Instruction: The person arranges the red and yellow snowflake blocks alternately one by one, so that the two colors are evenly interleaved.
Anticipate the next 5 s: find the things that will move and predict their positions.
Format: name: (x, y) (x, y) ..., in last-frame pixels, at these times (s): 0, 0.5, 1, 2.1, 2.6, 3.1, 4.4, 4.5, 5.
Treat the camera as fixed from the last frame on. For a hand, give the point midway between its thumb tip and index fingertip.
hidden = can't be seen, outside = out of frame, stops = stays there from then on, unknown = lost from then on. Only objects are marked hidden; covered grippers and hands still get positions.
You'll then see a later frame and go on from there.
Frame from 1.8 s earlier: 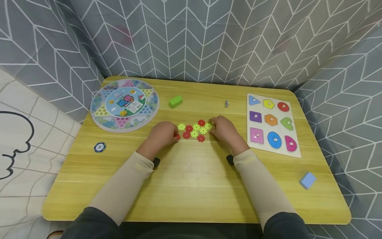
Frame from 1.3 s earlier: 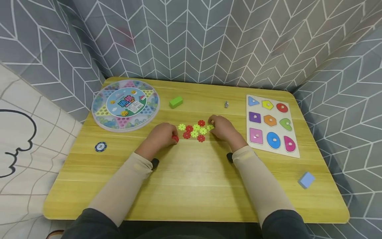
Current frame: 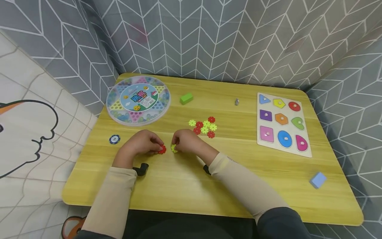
red snowflake block: (211, 119) (211, 119) (211, 119) (211, 120) (212, 120) (206, 118) (182, 152) stops
yellow snowflake block: (213, 127) (213, 127) (213, 127) (213, 127) (213, 127) (213, 127) (215, 129) (216, 129) (206, 138)
right hand: (173, 148) (171, 148) (181, 139) (209, 119) (212, 122) (201, 124) (214, 130) (215, 130) (205, 136)

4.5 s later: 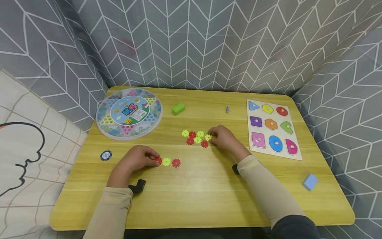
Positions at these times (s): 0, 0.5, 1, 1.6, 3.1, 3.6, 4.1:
yellow snowflake block: (208, 137) (200, 147) (186, 163) stops
red snowflake block: (205, 144) (205, 144) (205, 144) (204, 143) (196, 164) stops
yellow snowflake block: (201, 134) (201, 134) (201, 134) (201, 134) (201, 134) (201, 135) (211, 135)
right hand: (207, 138) (198, 145) (184, 161) (202, 144) (202, 138) (201, 134) (209, 135)

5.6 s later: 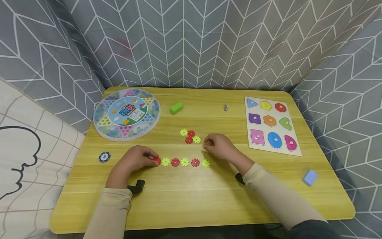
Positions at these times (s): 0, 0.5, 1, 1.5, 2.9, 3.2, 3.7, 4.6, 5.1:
red snowflake block: (191, 133) (191, 134) (195, 129) (202, 126) (215, 165) stops
yellow snowflake block: (196, 139) (196, 139) (196, 139) (196, 139) (196, 139) (196, 139) (200, 143) (224, 163) (224, 164)
right hand: (202, 147) (190, 132) (192, 130) (200, 130) (212, 158) (202, 144) (199, 144) (224, 163) (199, 146)

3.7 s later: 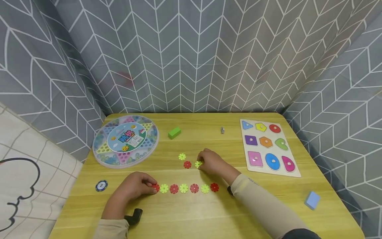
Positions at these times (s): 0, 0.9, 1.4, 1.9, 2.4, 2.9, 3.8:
yellow snowflake block: (198, 164) (223, 184) (224, 185) (224, 185) (224, 185) (224, 185) hidden
red snowflake block: (187, 165) (187, 165) (187, 165) (189, 164) (227, 172) (231, 183) hidden
right hand: (197, 165) (223, 184) (198, 167) (188, 166) (225, 172) (232, 183) unknown

